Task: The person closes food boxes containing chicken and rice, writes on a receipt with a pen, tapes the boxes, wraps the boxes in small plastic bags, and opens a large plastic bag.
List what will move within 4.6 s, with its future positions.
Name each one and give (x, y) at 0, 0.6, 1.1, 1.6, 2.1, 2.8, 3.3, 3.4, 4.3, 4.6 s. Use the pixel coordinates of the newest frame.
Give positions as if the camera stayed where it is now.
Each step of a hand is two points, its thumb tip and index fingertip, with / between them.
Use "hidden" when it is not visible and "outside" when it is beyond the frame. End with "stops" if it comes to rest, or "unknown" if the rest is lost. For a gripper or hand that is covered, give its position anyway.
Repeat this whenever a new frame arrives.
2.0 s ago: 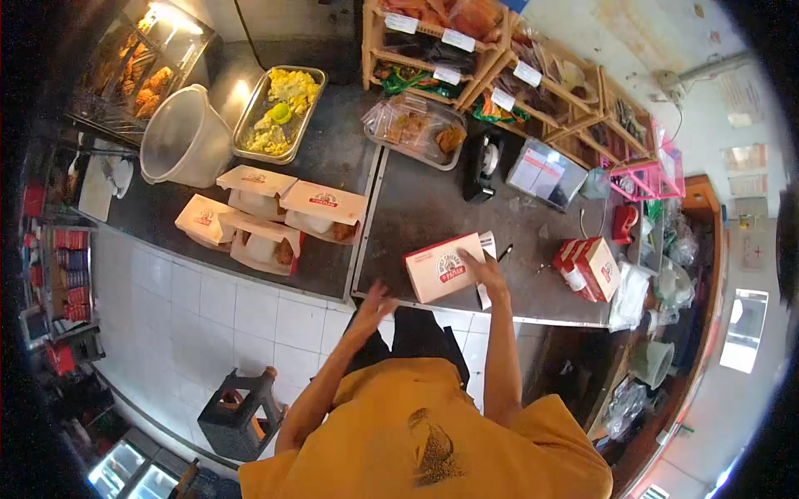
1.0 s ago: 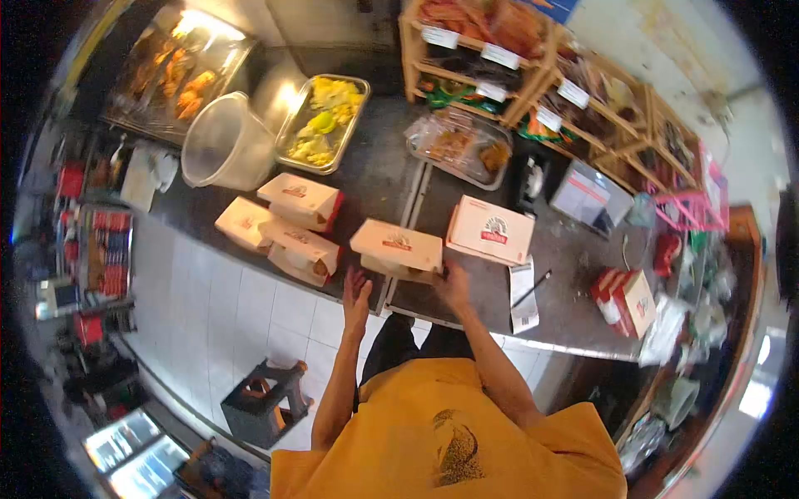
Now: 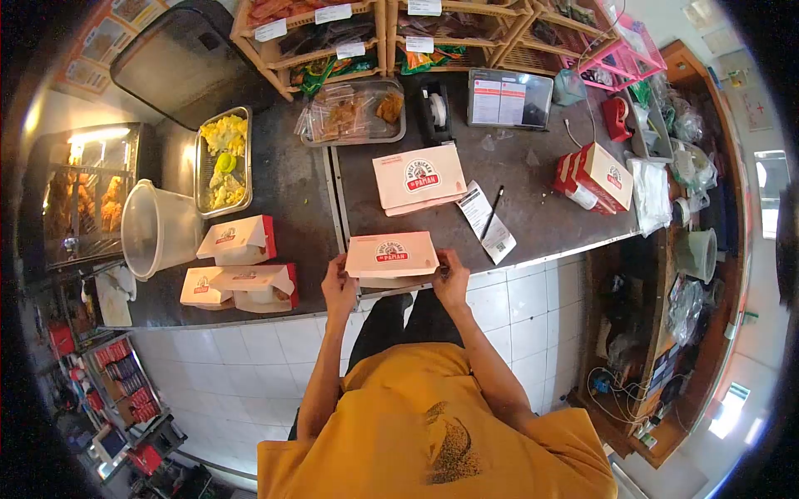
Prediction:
cream and red food box: (392, 259) (391, 258) (392, 257) (389, 256) (386, 260) (387, 253) (389, 252) (390, 252) (413, 225) (411, 199)
left hand: (351, 269)/(346, 255) (360, 286)/(344, 258) (367, 289)/(364, 267) (382, 279)/(390, 264) (387, 279)/(392, 264) (392, 275)/(395, 256) (392, 276)/(395, 256) (391, 276)/(394, 256) (393, 274)/(391, 255) (392, 262)/(388, 241)
right hand: (437, 268)/(438, 252) (435, 270)/(431, 259) (424, 281)/(424, 270) (472, 210)/(472, 203) (464, 158)/(463, 152) (452, 126)/(460, 134) (446, 156)/(453, 155) (445, 153)/(451, 152) (409, 259)/(411, 263) (406, 250)/(409, 248)

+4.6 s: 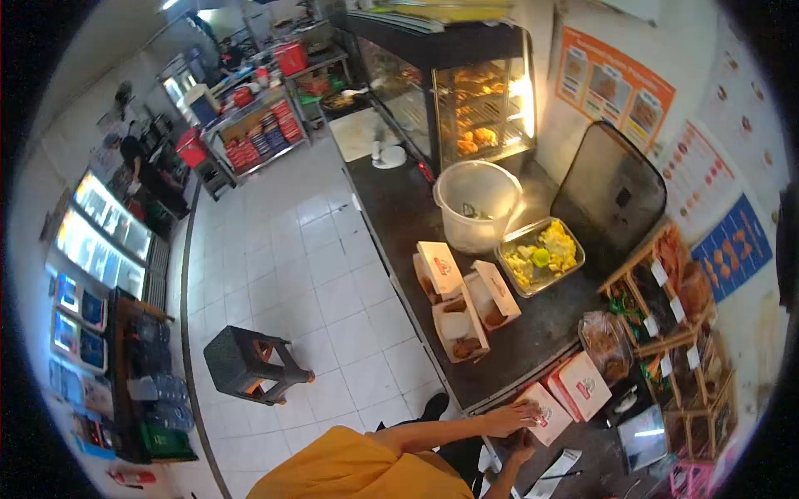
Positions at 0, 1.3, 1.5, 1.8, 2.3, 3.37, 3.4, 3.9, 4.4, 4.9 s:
cream and red food box: (542, 413) (535, 425) stops
cream and red food box: (459, 327) (459, 327) (459, 327) (463, 325) (489, 409) (489, 411) (490, 410) (499, 410) (497, 397) (474, 389)
left hand: (521, 429)/(538, 421) (396, 417)/(400, 423) (402, 367)/(401, 363) (428, 318)/(422, 309) (468, 389)/(470, 375) (474, 391)/(485, 379) (474, 392)/(485, 378) (481, 401)/(494, 381) (475, 405)/(489, 399) (465, 403)/(475, 400)
right hand: (520, 432)/(520, 433) (464, 468)/(470, 462) (476, 421)/(481, 417) (472, 355)/(483, 356) (501, 439)/(515, 435) (498, 444)/(513, 437) (498, 445)/(513, 437) (509, 445)/(519, 436) (499, 439)/(512, 427) (550, 436)/(581, 442)

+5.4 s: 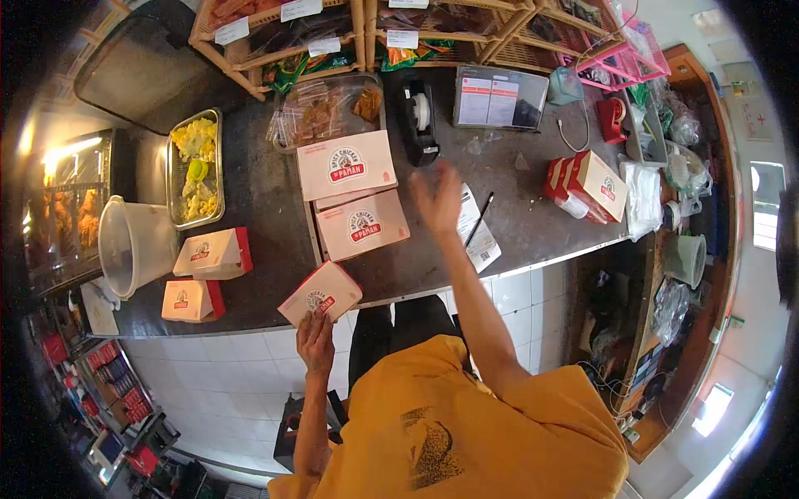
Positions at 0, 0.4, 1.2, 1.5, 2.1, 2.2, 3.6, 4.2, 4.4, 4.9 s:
cream and red food box: (321, 296) (320, 295) (316, 294) (316, 293) (322, 283) (317, 288) (380, 222) stops
cream and red food box: (192, 301) (192, 301) (192, 301) (192, 301) (192, 301) (192, 301) (189, 300) (246, 308) (296, 304) (337, 300)
left hand: (329, 325)/(327, 315) (327, 325)/(326, 313) (326, 322)/(320, 312) (326, 322)/(316, 310) (326, 324)/(310, 309) (323, 330)/(305, 316) (191, 336)/(180, 332) (234, 336)/(235, 332) (275, 334)/(275, 328) (294, 325)/(291, 319)
right hand: (406, 183)/(435, 166) (426, 127)/(427, 134) (388, 240)/(391, 248) (329, 312)/(339, 315) (341, 314)/(336, 297) (335, 325)/(318, 300) (202, 325)/(214, 295) (270, 328)/(276, 308) (323, 324)/(332, 305) (386, 306)/(384, 287)

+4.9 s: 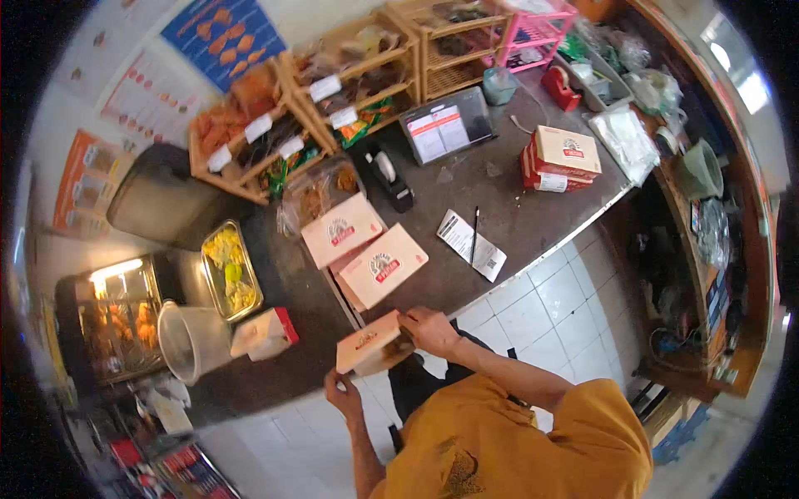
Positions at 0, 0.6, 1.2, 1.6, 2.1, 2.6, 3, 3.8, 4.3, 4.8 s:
left hand: (340, 375)/(336, 369) (358, 367)/(352, 364) (367, 373)/(342, 363) (368, 373)/(348, 365) (377, 373)/(365, 362) (383, 361)/(377, 351) (384, 360)/(378, 349) (383, 360)/(376, 350) (379, 360)/(370, 354) (350, 383)/(343, 374)
right hand: (409, 334)/(402, 317) (416, 326)/(402, 308) (415, 338)/(398, 320) (415, 340)/(402, 329) (424, 344)/(407, 336) (411, 197)/(417, 193) (406, 195)/(413, 198) (410, 302)/(421, 310) (395, 356)/(399, 357) (378, 352)/(355, 327)

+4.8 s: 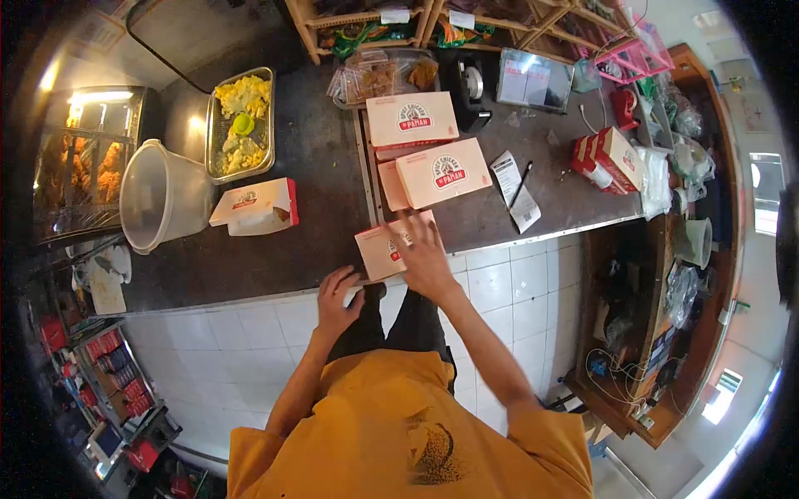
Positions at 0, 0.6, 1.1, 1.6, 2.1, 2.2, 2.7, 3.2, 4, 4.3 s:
cream and red food box: (397, 246) (417, 136) (420, 103) stops
cream and red food box: (256, 206) (256, 206) (259, 207) (310, 259) (311, 256) (311, 256) (316, 256) (311, 257) (319, 255) (324, 246)
left hand: (359, 290)/(357, 277) (266, 294)/(256, 285) (237, 229)/(239, 226) (278, 277)/(274, 266) (270, 261)/(270, 265) (267, 258)/(266, 264) (282, 270)/(277, 256) (275, 285)/(266, 264) (313, 288)/(307, 269) (320, 276)/(318, 264)
right hand: (408, 261)/(399, 225) (419, 171)/(381, 117) (295, 215)/(299, 198) (352, 259)/(349, 236) (357, 242)/(355, 231) (359, 235)/(358, 229) (358, 261)/(357, 243) (343, 272)/(357, 241) (372, 296)/(357, 272) (504, 143)/(513, 136)

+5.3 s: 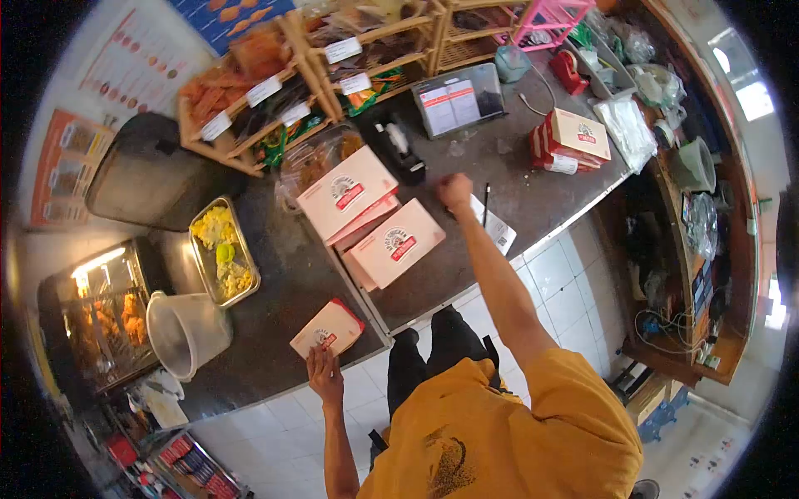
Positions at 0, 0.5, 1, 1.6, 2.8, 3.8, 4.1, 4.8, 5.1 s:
cream and red food box: (327, 332) (322, 326) (324, 327) (368, 299) (375, 269) (375, 269) (375, 269) (377, 257) (380, 255)
left hand: (334, 359)/(329, 349) (333, 353)/(320, 344) (335, 355)/(313, 340) (365, 341)/(334, 286) (361, 351)/(363, 336) (374, 342)/(377, 327) (374, 343)/(376, 328) (331, 272)/(342, 254) (329, 276)/(340, 259)
right hand: (436, 181)/(441, 182) (333, 348)/(342, 350) (350, 339)/(358, 334) (483, 286)/(484, 282) (457, 125)/(453, 95) (462, 145)/(468, 114) (463, 161)/(463, 130) (420, 205)/(406, 215) (422, 210)/(407, 221)

